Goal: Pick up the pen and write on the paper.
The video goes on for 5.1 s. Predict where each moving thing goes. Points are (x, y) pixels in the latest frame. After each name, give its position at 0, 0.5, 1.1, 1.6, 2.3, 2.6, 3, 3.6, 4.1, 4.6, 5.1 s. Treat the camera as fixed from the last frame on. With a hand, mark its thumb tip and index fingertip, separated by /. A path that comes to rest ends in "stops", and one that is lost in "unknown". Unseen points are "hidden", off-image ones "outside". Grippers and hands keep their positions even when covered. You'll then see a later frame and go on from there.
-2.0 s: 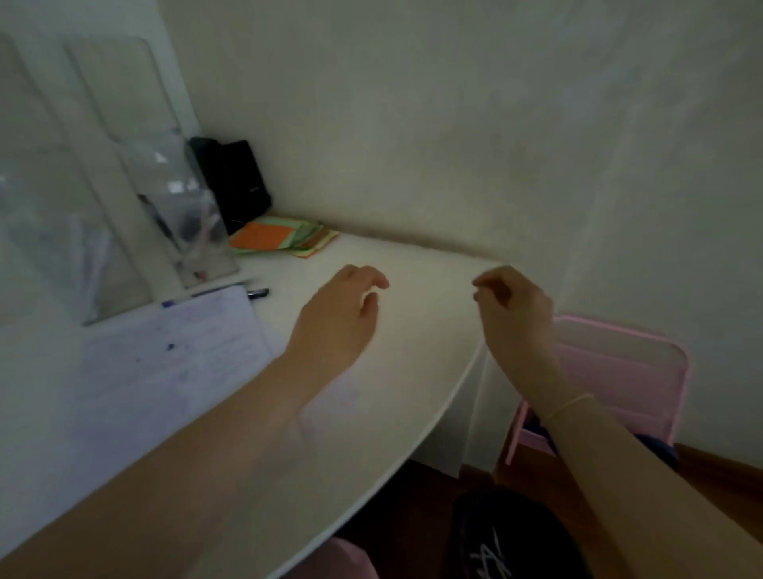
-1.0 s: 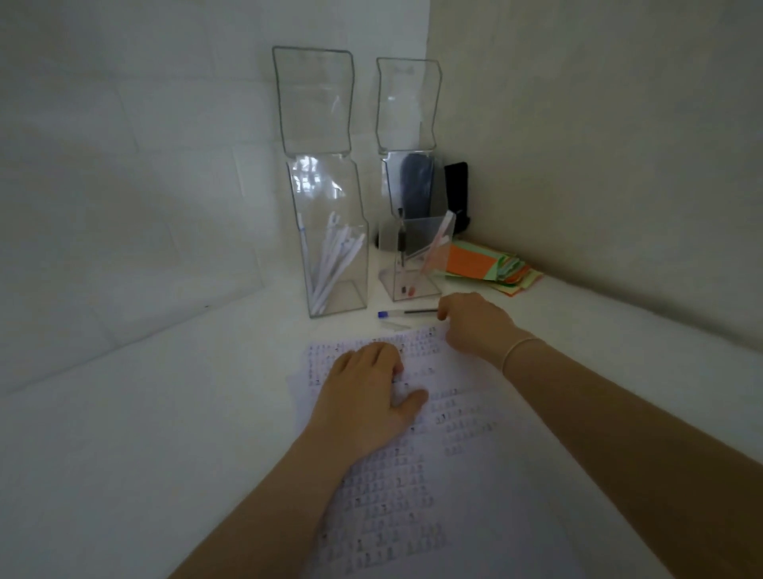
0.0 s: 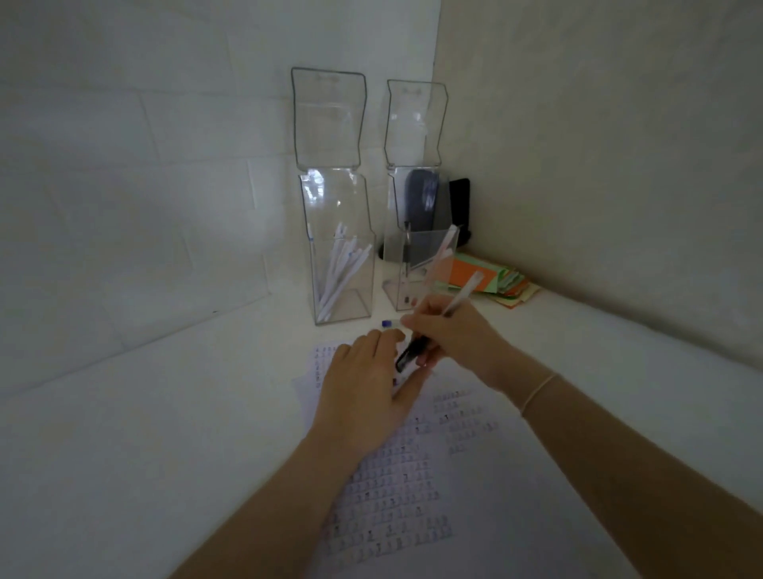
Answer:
clear pen with black grip: (441, 318) (454, 314) (509, 344) (534, 390) (520, 395) (520, 395) (522, 395) (544, 391) (513, 386) (501, 390) (491, 379)
black pen cap: (404, 361) (410, 357) (400, 366) (403, 365) (403, 365) (403, 365) (403, 365) (397, 372) (415, 380) (420, 381) (430, 375)
left hand: (427, 364)/(403, 347) (424, 360)/(409, 368) (396, 366)/(396, 332) (443, 416)/(457, 391) (441, 417)/(456, 397) (442, 418)/(456, 398) (443, 418)/(458, 396) (409, 380)/(428, 364) (410, 379)/(411, 374) (429, 380)/(432, 376) (434, 365)/(443, 382)
right hand: (402, 319)/(414, 331) (420, 291)/(417, 334) (481, 313)/(459, 348) (469, 389)/(482, 416) (472, 395)/(489, 422) (472, 397)/(492, 425) (471, 398)/(489, 425) (476, 373)/(490, 403) (484, 363)/(490, 373) (474, 371)/(486, 386) (478, 352)/(455, 372)

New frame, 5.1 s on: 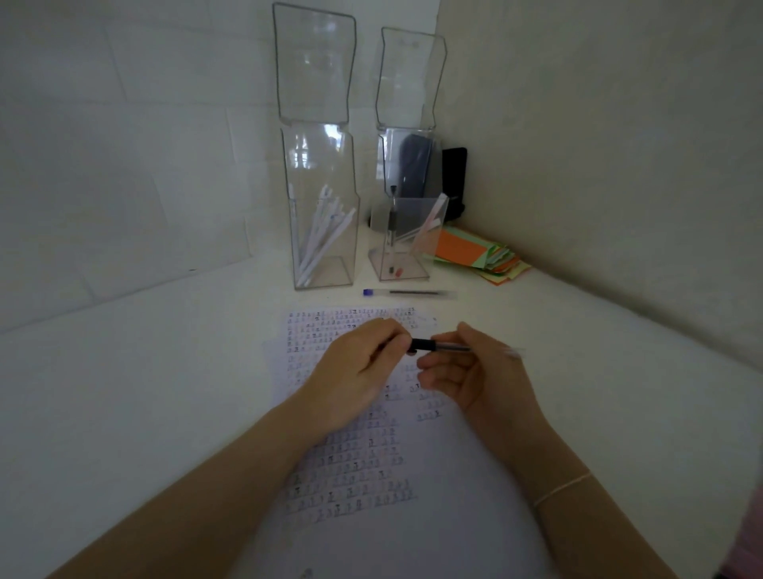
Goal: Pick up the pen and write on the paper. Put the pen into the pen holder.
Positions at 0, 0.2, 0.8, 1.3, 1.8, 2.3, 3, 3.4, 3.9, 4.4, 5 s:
clear pen with black grip: (455, 347) (455, 349) (431, 254) (417, 194) (402, 226) stops
clear pen with blue end: (408, 293) (408, 293) (408, 293) (408, 293) (408, 293) (395, 292) (392, 290) (437, 309) (410, 286) (418, 281) (477, 291)
clear pen cap: (444, 294) (444, 294) (444, 294) (444, 294) (444, 294) (436, 280) (422, 254) (391, 294) (371, 330) (380, 325) hidden
left hand: (406, 334)/(415, 352) (406, 338)/(417, 354) (388, 301)/(370, 269) (385, 340)/(373, 312) (384, 338)/(373, 309) (384, 338)/(371, 310) (384, 321)/(369, 334) (368, 321)/(370, 257) (384, 319)/(379, 344) (397, 320)/(403, 349) (378, 332)/(378, 306)
right hand: (453, 324)/(427, 342) (453, 326)/(427, 344) (405, 275)/(379, 246) (427, 167)/(428, 147) (437, 180)/(431, 188) (417, 294)/(403, 293) (394, 291)/(381, 291) (392, 300)/(419, 311) (362, 312)/(390, 324) (391, 278)/(381, 316) (441, 279)/(429, 313)

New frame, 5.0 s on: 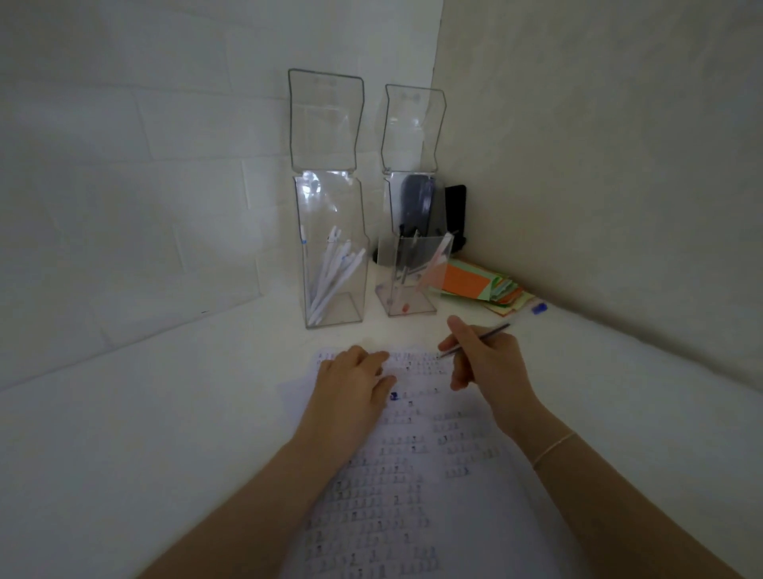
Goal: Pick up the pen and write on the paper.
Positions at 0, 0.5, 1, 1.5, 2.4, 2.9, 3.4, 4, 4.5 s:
clear pen with blue end: (491, 332) (524, 369) (528, 388) (517, 393) (513, 392) (512, 357) (499, 359) (497, 358) (480, 355)
left hand: (392, 371)/(390, 344) (432, 433)/(386, 352) (427, 432)/(387, 352) (429, 432)/(387, 353) (429, 432)/(387, 351) (434, 432)/(388, 352) (407, 362)/(396, 329) (435, 360)/(429, 350) (439, 363)/(440, 351)
right hand: (452, 317)/(442, 350) (464, 356)/(467, 368) (475, 401)/(497, 431) (470, 403)/(491, 429) (468, 405)/(495, 431) (458, 345)/(474, 364) (465, 334)/(473, 344) (470, 332)/(476, 345) (454, 329)/(468, 350)

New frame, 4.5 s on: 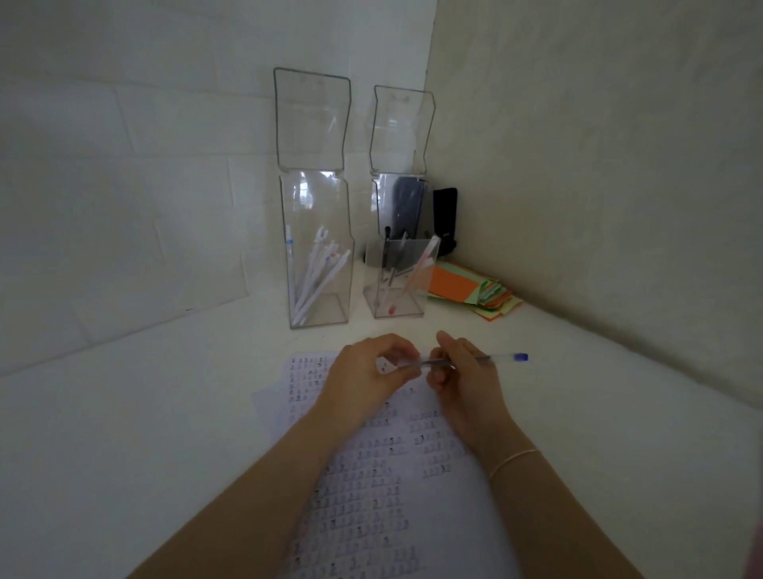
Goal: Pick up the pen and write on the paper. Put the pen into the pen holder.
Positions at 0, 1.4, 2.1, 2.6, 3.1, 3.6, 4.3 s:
clear pen with blue end: (463, 361) (403, 350) (410, 223) (397, 279) stops
clear pen cap: (399, 364) hidden (424, 167) (424, 186) (425, 205) (425, 205) hidden
left hand: (420, 367)/(420, 356) (386, 316)/(385, 319) (351, 351)/(346, 344) (349, 367)/(340, 367) (414, 51)/(400, 20) (403, 104)/(396, 88) (385, 182)/(387, 178)
right hand: (436, 334)/(449, 356) (391, 354)/(384, 340) (427, 180)/(428, 170) (396, 229)/(388, 229) (449, 50)/(451, 86) (427, 102)/(429, 108) (454, 182)/(452, 172)

